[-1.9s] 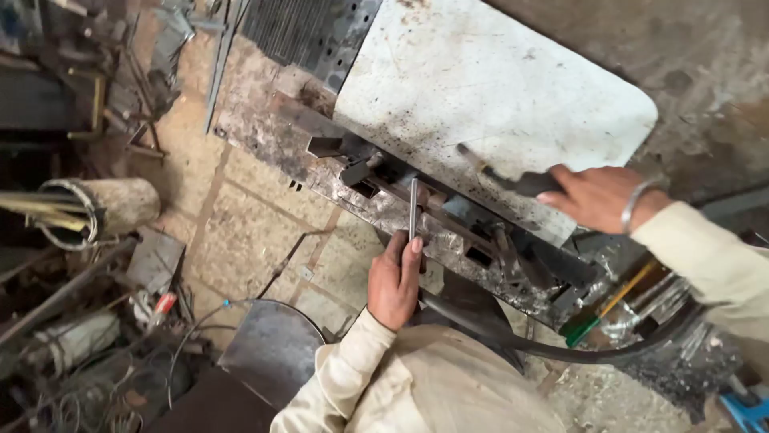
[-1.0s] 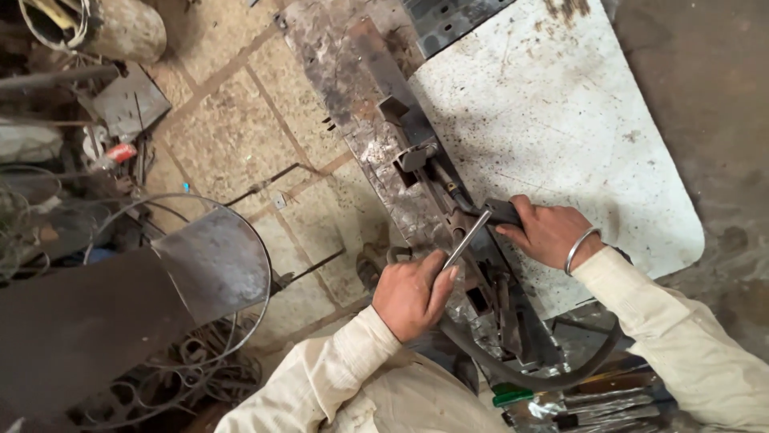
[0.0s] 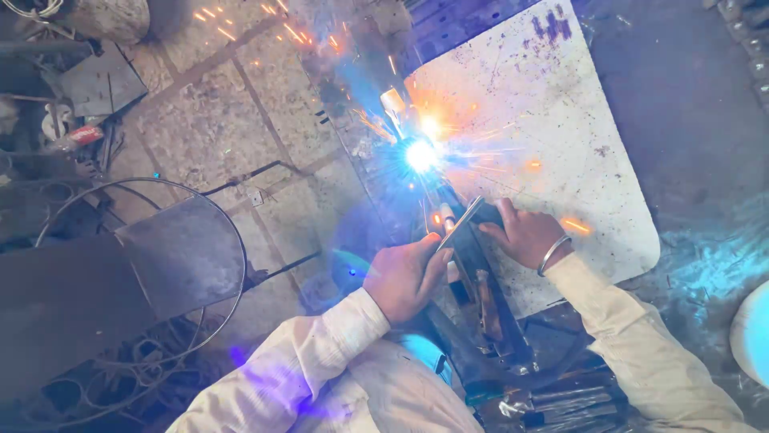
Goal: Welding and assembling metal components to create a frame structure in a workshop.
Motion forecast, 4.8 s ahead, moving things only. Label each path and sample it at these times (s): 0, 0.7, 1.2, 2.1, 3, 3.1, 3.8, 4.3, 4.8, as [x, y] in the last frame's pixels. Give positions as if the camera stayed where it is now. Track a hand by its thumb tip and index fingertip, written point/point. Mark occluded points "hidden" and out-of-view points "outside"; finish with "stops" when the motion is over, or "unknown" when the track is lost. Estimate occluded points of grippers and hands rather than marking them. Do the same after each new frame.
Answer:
welding torch with black cable: [485, 214] [485, 215] [483, 217] [486, 217] [491, 220] [492, 221] outside [750, 396] [677, 385]
steel clamp with T-handle screw: [460, 226] [459, 227] [453, 231] [450, 231] [455, 230] [457, 231] [460, 251] [468, 292] [468, 292]
left hand: [447, 254]/[436, 255] [446, 254]/[431, 256] [442, 260]/[430, 265] [438, 260]/[429, 259] [442, 260]/[431, 261] [443, 260]/[431, 264] [454, 281]/[454, 244] [418, 363]/[421, 342] [368, 275]/[376, 270]
right hand: [484, 228]/[506, 208] [487, 227]/[503, 209] [482, 231]/[504, 207] [486, 232]/[512, 200] [491, 235]/[520, 207] [491, 235]/[519, 212] outside unknown

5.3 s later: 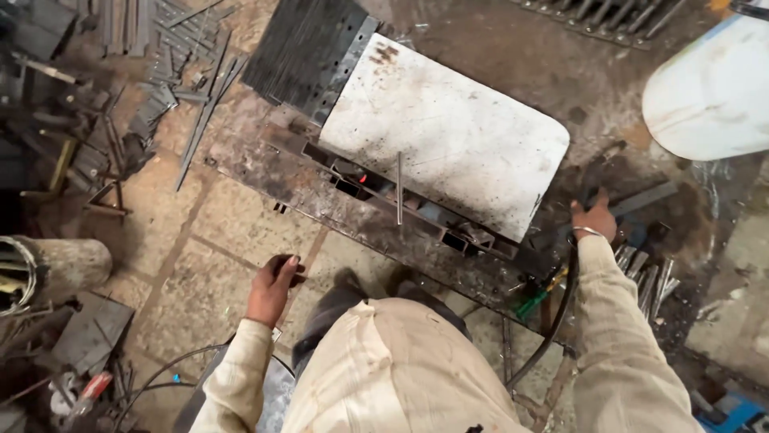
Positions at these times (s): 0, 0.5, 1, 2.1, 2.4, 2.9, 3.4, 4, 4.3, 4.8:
welding torch with black cable: [585, 202] [563, 205] stops
steel clamp with T-handle screw: [400, 188] [400, 188] [397, 179] [387, 172] [397, 182] stops
left hand: [294, 258]/[298, 258] [337, 171]/[328, 151] [339, 173]/[342, 161] [335, 162]/[348, 154] [330, 157]/[347, 152] [332, 158]/[345, 150] [334, 159]/[348, 150] [340, 160]/[347, 126] [344, 161]/[342, 136] [346, 161]/[339, 140]
right hand: [576, 201]/[605, 190] [523, 226]/[540, 210] [367, 180]/[395, 160] [392, 173]/[387, 160] [382, 180]/[395, 168] [413, 235]/[423, 234] [397, 213]/[414, 204] [398, 240]/[411, 240] [460, 244]/[495, 251] [457, 228]/[482, 223]

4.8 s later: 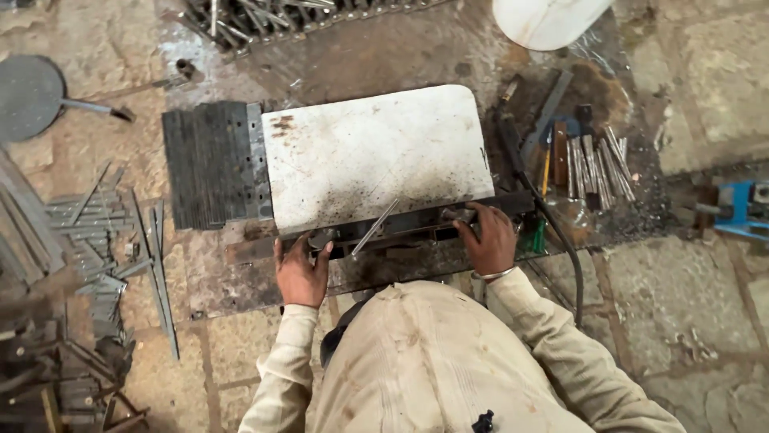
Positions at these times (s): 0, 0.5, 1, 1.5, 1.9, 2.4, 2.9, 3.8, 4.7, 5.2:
flat steel bar frame with two pins: [387, 225] [387, 225] [387, 225] [387, 225] [387, 225] [395, 226] [357, 129] [339, 136] [334, 137] [342, 182]
short square steel spacer: [320, 238] [230, 272] [305, 321] [259, 307] hidden hidden hidden hidden hidden hidden
short square steel spacer: [457, 215] [597, 146] [501, 276] [557, 218] hidden hidden hidden hidden hidden hidden
left hand: [328, 245]/[310, 233] [259, 252]/[217, 228] [290, 304]/[305, 314] [246, 295]/[256, 292] [324, 194]/[326, 186] [377, 223]/[376, 224] [333, 145]/[333, 148] [308, 197]/[300, 206] [301, 196]/[296, 206] [286, 200]/[275, 211]
right hand: [455, 223]/[469, 205] [564, 154]/[576, 149] [507, 249]/[510, 256] [550, 192]/[551, 194] [413, 209]/[410, 200] [412, 218]/[409, 215] [381, 132]/[382, 125] [401, 170]/[423, 163] [405, 159]/[416, 160] [404, 149]/[410, 150]

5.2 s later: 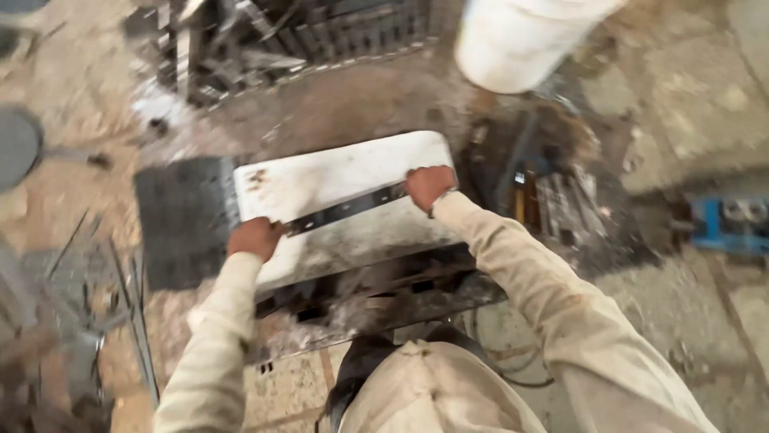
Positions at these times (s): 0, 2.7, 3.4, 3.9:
steel clamp with T-handle screw: hidden [381, 231] [337, 213] [363, 186]
left hand: [283, 223]/[270, 233] [379, 239]/[365, 226] [338, 244]/[318, 228] [344, 279]/[334, 270]
right hand: [414, 179]/[420, 180] [478, 96]/[483, 68] [422, 270]/[421, 259] [420, 290]/[415, 277]

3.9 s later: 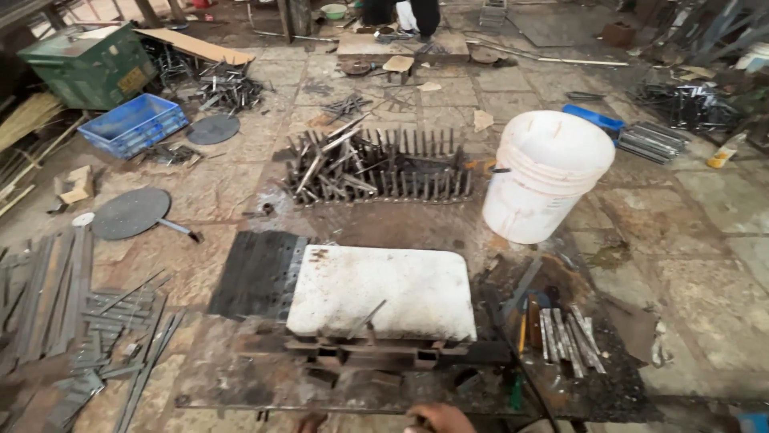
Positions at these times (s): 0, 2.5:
left hand: [332, 414]/[324, 403] outside

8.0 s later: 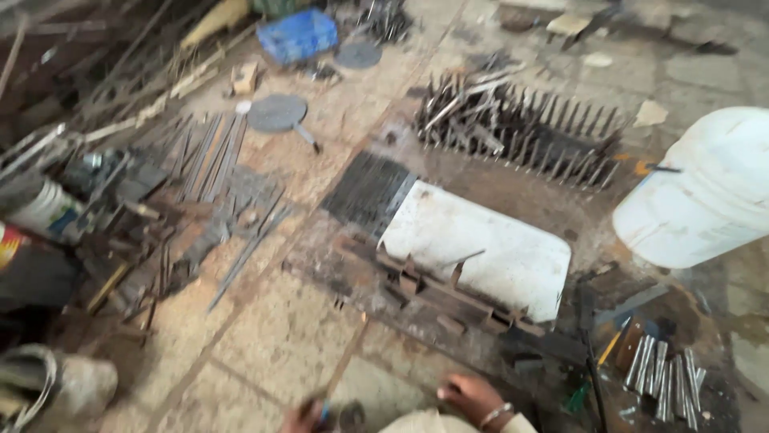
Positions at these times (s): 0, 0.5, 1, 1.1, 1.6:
small blue packet: hidden [406, 359] [410, 377] [411, 386] [417, 371]
right hand: [439, 393]/[443, 384] [413, 369]/[411, 369] [417, 377]/[418, 370] [418, 387]/[421, 382] [432, 369]/[427, 370]

